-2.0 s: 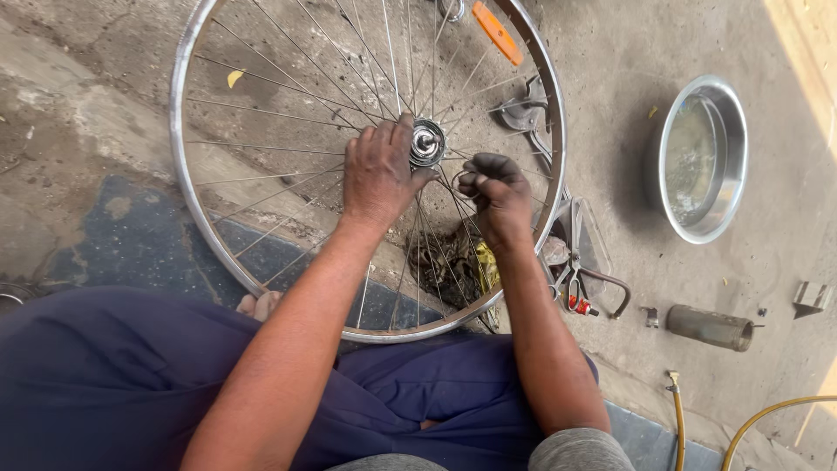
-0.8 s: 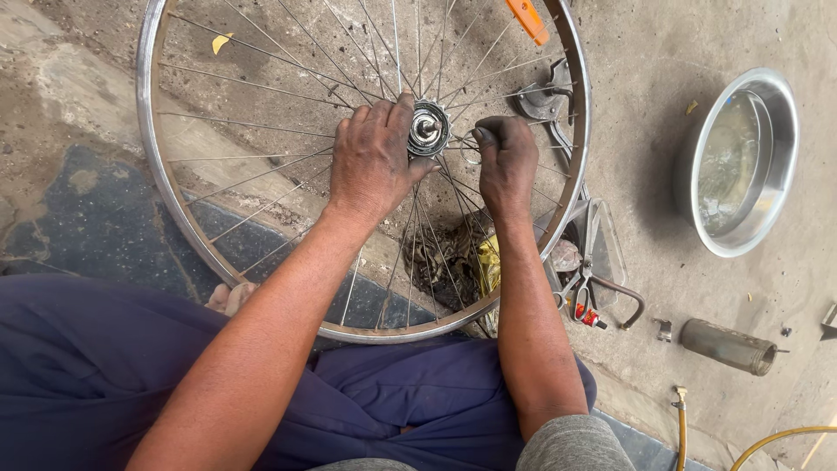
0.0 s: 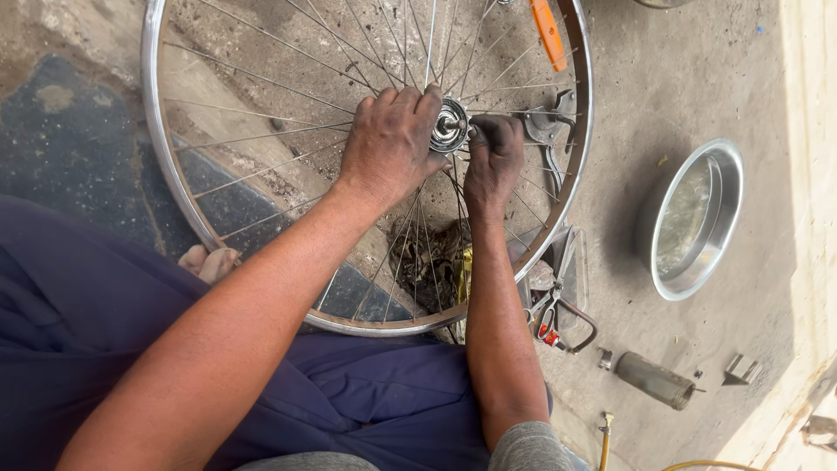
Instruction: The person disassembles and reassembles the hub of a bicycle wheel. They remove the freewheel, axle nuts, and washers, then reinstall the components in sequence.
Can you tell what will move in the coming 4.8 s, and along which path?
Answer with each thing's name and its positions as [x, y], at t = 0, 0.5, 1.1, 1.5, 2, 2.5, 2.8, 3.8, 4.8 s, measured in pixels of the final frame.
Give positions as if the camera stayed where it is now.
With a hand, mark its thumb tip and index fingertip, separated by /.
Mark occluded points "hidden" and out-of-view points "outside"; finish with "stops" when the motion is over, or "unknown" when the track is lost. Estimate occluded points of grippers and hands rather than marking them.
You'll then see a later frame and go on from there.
spoked bicycle wheel: [399, 111] [397, 112] [398, 111] [394, 99] [404, 92] [429, 99] [432, 98] [435, 92] [423, 79]
toothed freewheel sprocket: [445, 126] [444, 125] [442, 128] [433, 125] [429, 115] [435, 100] [436, 101] [445, 104] [439, 89]
thin metal ring washer: [468, 141] [466, 142] [468, 147] [469, 150] [481, 133] [492, 116] [488, 113] [512, 102] [512, 102]
left hand: [441, 165]/[428, 89] [442, 169]/[426, 92] [443, 168]/[428, 87] [431, 165]/[418, 86] [428, 159]/[420, 75] [427, 142]/[429, 70] [427, 145]/[431, 73] [439, 147]/[439, 64] [435, 130]/[433, 52]
right hand: [471, 128]/[472, 125] [475, 130]/[475, 128] [468, 127]/[468, 125] [459, 128]/[461, 123] [459, 120]/[463, 120] [481, 95]/[480, 78] [472, 93]/[474, 78] [499, 112]/[504, 102] [620, 221]/[620, 216]

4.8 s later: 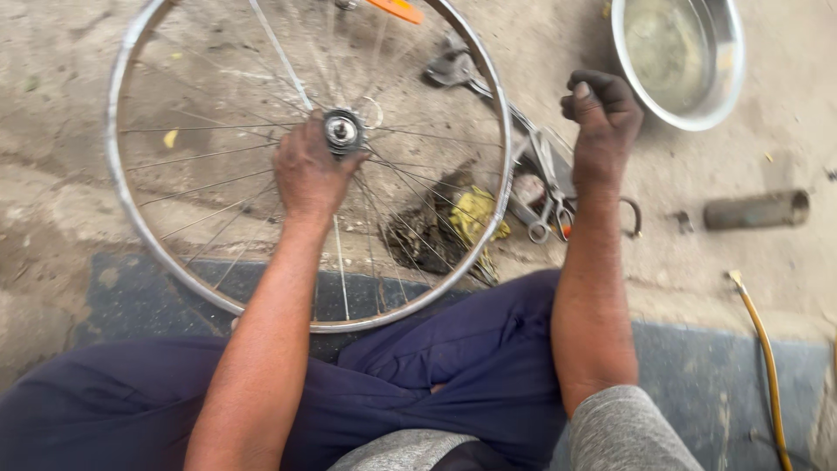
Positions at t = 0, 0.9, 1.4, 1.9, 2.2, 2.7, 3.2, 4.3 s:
spoked bicycle wheel: [324, 137] [316, 114] [319, 114] [319, 115] [317, 114] [315, 117] stops
toothed freewheel sprocket: [341, 132] [321, 116] stops
large steel scissors: [552, 194] [550, 171] [568, 171] [558, 177] [561, 198] stops
flat grey sharpening stone: [562, 170] [562, 149] [589, 146] [590, 146] [606, 158] stops
left hand: [367, 160]/[314, 116] [346, 146]/[292, 104] [347, 148]/[294, 105] [350, 145]/[294, 104] [352, 144]/[297, 104] [350, 147]/[297, 106] [351, 150]/[296, 104] [358, 150]/[298, 103]
right hand: [580, 88]/[578, 82] [537, 153]/[556, 140] [569, 151]/[591, 147] [557, 150]/[596, 141] [541, 127]/[535, 125] [557, 109]/[553, 119] [540, 133]/[526, 133] [529, 148]/[526, 150]

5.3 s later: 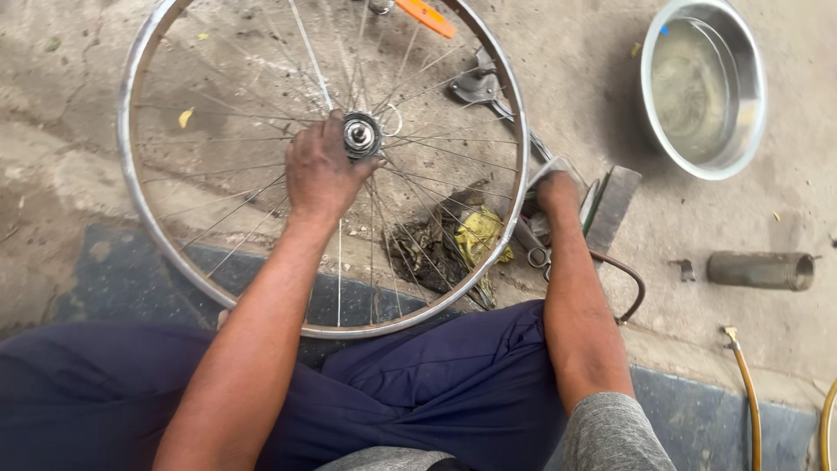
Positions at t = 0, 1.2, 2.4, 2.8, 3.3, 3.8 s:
spoked bicycle wheel: [340, 141] [336, 145] [334, 149] [328, 153] stops
small thin metal pin: hidden hidden hidden [415, 138] [387, 138] [377, 139]
right hand: [545, 181]/[543, 180] [548, 177]/[556, 180] [567, 148]/[576, 127] [431, 130]/[439, 126] [399, 134]/[399, 132] [391, 133]/[388, 135]

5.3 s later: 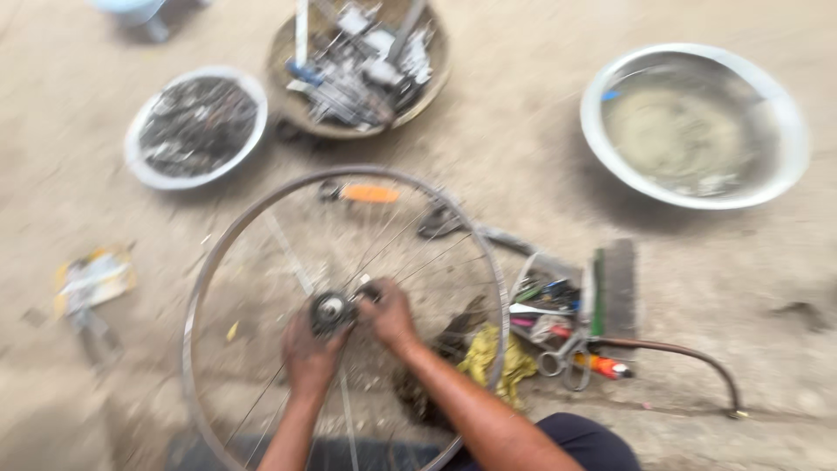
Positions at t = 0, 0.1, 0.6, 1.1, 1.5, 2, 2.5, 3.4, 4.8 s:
spoked bicycle wheel: [340, 317] [331, 321] [323, 327] [300, 346] [307, 345] [322, 338] [304, 332] [295, 330] [304, 321]
toothed freewheel sprocket: [331, 311] [322, 317] [300, 331] [270, 359] [276, 359] [294, 344] [315, 323] [314, 312] [322, 309]
small thin metal pin: hidden hidden [326, 312] hidden hidden hidden [339, 319] [349, 299] [348, 296]
left hand: [348, 327]/[310, 302] [347, 329]/[306, 303] [322, 345]/[278, 321] [292, 368]/[254, 349] [300, 364]/[260, 349] [323, 353]/[274, 332] [340, 343]/[288, 313] [340, 325]/[289, 306] [340, 332]/[299, 305]
right hand: [359, 299]/[363, 290] [356, 302]/[357, 294] [341, 314]/[338, 305] [299, 342]/[301, 338] [304, 339]/[303, 338] [324, 332]/[323, 330] [341, 314]/[339, 311] [348, 295]/[351, 292] [348, 290]/[352, 289]

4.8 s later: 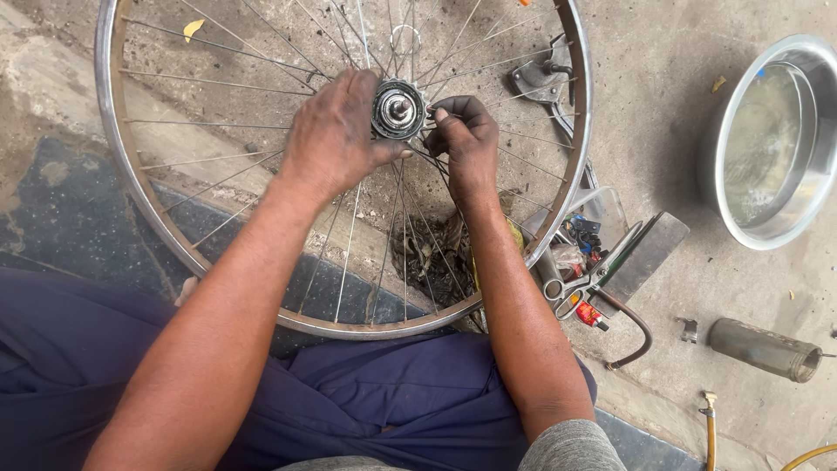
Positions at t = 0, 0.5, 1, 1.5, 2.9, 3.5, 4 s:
toothed freewheel sprocket: [398, 110] [400, 110] [400, 109] [403, 114] [375, 51] [415, 110] [405, 109]
left hand: [404, 156]/[366, 74] [412, 154]/[372, 83] [413, 154]/[372, 91] [407, 150]/[376, 86] [393, 80]/[356, 37] [428, 154]/[397, 65] [417, 148]/[382, 66]
right hand: [440, 112]/[439, 111] [440, 113]/[439, 109] [438, 113]/[436, 111] [439, 115]/[438, 112] [453, 122]/[449, 126] [470, 108]/[461, 112] [455, 110]/[443, 106]

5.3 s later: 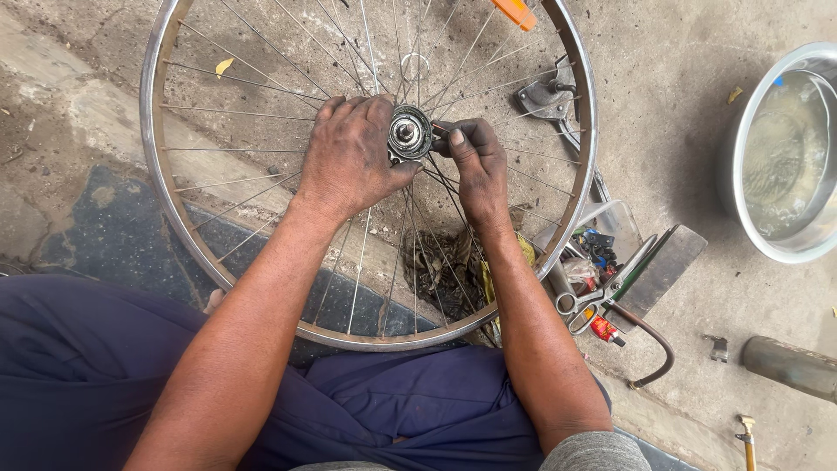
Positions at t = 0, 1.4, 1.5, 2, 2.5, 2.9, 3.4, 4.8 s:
spoked bicycle wheel: [382, 128] [377, 134] [377, 132] [380, 131] [376, 129] [373, 134] [375, 134] [387, 192]
toothed freewheel sprocket: [408, 133] [400, 139] [400, 137] [402, 132] [398, 133] [396, 135] [396, 135] [414, 182]
small thin metal pin: [439, 131] [431, 128] [431, 126] [432, 123] [428, 127] [427, 125] [428, 127] [417, 151]
left hand: [412, 170]/[385, 110] [397, 187]/[387, 90] [396, 189]/[388, 97] [386, 177]/[387, 94] [403, 182]/[391, 95] [388, 183]/[386, 101] [386, 175]/[386, 102] [413, 223]/[389, 151]
right hand: [453, 132]/[446, 133] [441, 129]/[432, 127] [444, 126]/[434, 127] [444, 123]/[437, 128] [437, 127]/[428, 125] [437, 125]/[431, 130] [439, 128]/[429, 129] [425, 138]/[423, 145]

